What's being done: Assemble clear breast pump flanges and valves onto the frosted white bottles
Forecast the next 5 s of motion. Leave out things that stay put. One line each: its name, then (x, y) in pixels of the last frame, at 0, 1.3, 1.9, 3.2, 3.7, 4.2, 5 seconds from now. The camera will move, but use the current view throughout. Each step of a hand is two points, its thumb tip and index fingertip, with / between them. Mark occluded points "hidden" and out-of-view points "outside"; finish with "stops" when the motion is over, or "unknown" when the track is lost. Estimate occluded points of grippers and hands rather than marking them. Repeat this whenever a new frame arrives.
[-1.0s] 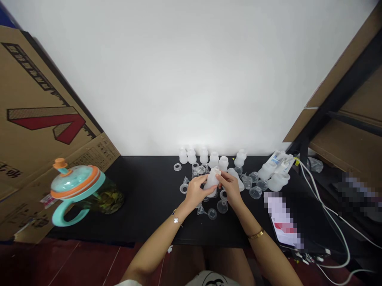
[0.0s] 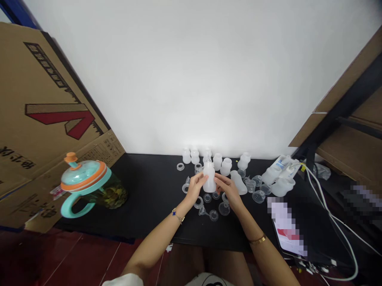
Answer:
clear dome cap: (251, 186) hidden (248, 178) (232, 169) (222, 170) stops
right hand: (214, 178)/(211, 174) (245, 171)/(245, 166) (249, 179)/(251, 173) (236, 168)/(234, 168) (226, 173)/(228, 167) (223, 177)/(228, 170) (223, 176)/(227, 167)

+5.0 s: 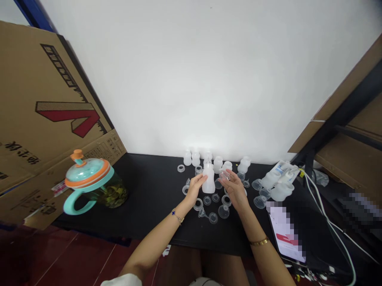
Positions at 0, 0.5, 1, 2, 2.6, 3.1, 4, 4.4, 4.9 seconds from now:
frosted white bottle with nipple top: (208, 179) (209, 179) (210, 178) (209, 178) (210, 179) (210, 181) (217, 190) stops
clear dome cap: (224, 176) (223, 175) (222, 177) (220, 176) (224, 173) (233, 173) (229, 175) (227, 175) (225, 173)
left hand: (207, 175)/(211, 175) (207, 175)/(211, 173) (209, 177)/(211, 173) (209, 177)/(210, 173) (210, 178)/(210, 172) (209, 177)/(213, 178) (219, 189)/(221, 186) stops
right hand: (224, 179)/(227, 170) (225, 177)/(224, 170) (221, 178)/(221, 170) (219, 180)/(218, 172) (223, 176)/(224, 170) (233, 172)/(232, 170) (230, 173)/(230, 170) (228, 174)/(228, 171) (226, 175)/(225, 172)

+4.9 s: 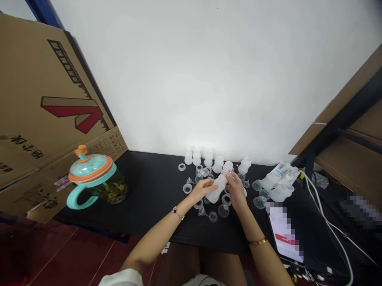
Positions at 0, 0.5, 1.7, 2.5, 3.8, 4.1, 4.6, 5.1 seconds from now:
clear dome cap: (226, 173) (226, 174) (225, 174) (224, 174) (220, 171) (220, 167) stops
left hand: (218, 186)/(220, 184) (219, 186)/(220, 184) (219, 186)/(220, 184) (219, 186)/(220, 183) (215, 182)/(215, 170) (215, 182)/(214, 169) (213, 180)/(213, 169) (210, 180)/(209, 167)
right hand: (227, 174)/(226, 171) (226, 175)/(226, 172) (225, 176)/(225, 172) (224, 175)/(224, 172) (212, 187)/(221, 166) (210, 192)/(222, 167) (206, 201)/(226, 167) (204, 204)/(226, 169)

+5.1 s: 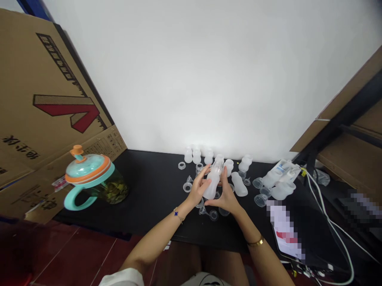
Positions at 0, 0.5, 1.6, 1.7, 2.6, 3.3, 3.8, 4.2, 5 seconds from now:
frosted white bottle with nipple top: (213, 181) (212, 183) (211, 185) (211, 185) (211, 187) (211, 188) (211, 187) (211, 184) (191, 160)
clear dome cap: (218, 165) (217, 166) (215, 169) (214, 169) (215, 169) (214, 171) (214, 172) (215, 169) (190, 148)
left hand: (211, 179)/(209, 165) (211, 180)/(211, 166) (208, 180)/(209, 168) (208, 180)/(209, 168) (207, 180)/(210, 170) (208, 181)/(210, 171) (210, 182)/(210, 171) (211, 181)/(209, 168) (194, 164)/(182, 151)
right hand: (205, 203)/(227, 167) (205, 205)/(221, 167) (204, 204)/(219, 169) (205, 204)/(219, 169) (206, 204)/(219, 170) (206, 204)/(218, 172) (206, 203)/(218, 172) (207, 200)/(218, 170) (212, 185)/(219, 166)

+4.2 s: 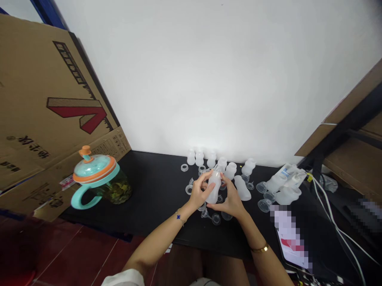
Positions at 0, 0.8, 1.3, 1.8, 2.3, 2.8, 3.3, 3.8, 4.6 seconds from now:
frosted white bottle with nipple top: (214, 187) (194, 162) (170, 159) (166, 161) stops
clear dome cap: (218, 172) (193, 151) (171, 152) (165, 155) stops
left hand: (214, 184)/(212, 171) (197, 167)/(185, 153) (174, 162)/(167, 155) (169, 164)/(163, 156) (170, 163)/(156, 157) (192, 165)/(186, 155) (208, 180)/(210, 171) (206, 179)/(208, 173) (205, 180)/(206, 178)
right hand: (209, 204)/(221, 173) (215, 188)/(221, 169) (220, 183)/(220, 175) (220, 183)/(220, 178) (220, 184)/(219, 178) (221, 183)/(220, 179) (218, 186)/(215, 183) (214, 191)/(213, 191) (218, 196)/(211, 192)

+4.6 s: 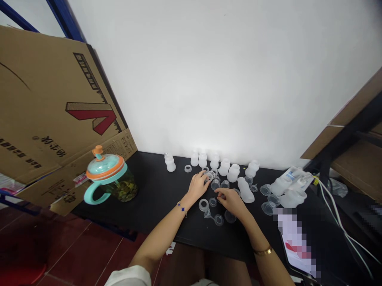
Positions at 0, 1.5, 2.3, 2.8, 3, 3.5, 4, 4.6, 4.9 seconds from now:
clear silicone nipple: (220, 197) (221, 194) (225, 186) (230, 182) (230, 181) (232, 181) stops
left hand: (208, 181)/(209, 180) (209, 177)/(207, 166) stops
right hand: (220, 197)/(214, 193) (222, 194)/(220, 191) (226, 182)/(228, 184) (231, 180)/(233, 179) (232, 179)/(233, 178) (233, 180)/(233, 175) (234, 182)/(233, 173) (234, 182)/(235, 172) (238, 183)/(236, 174)

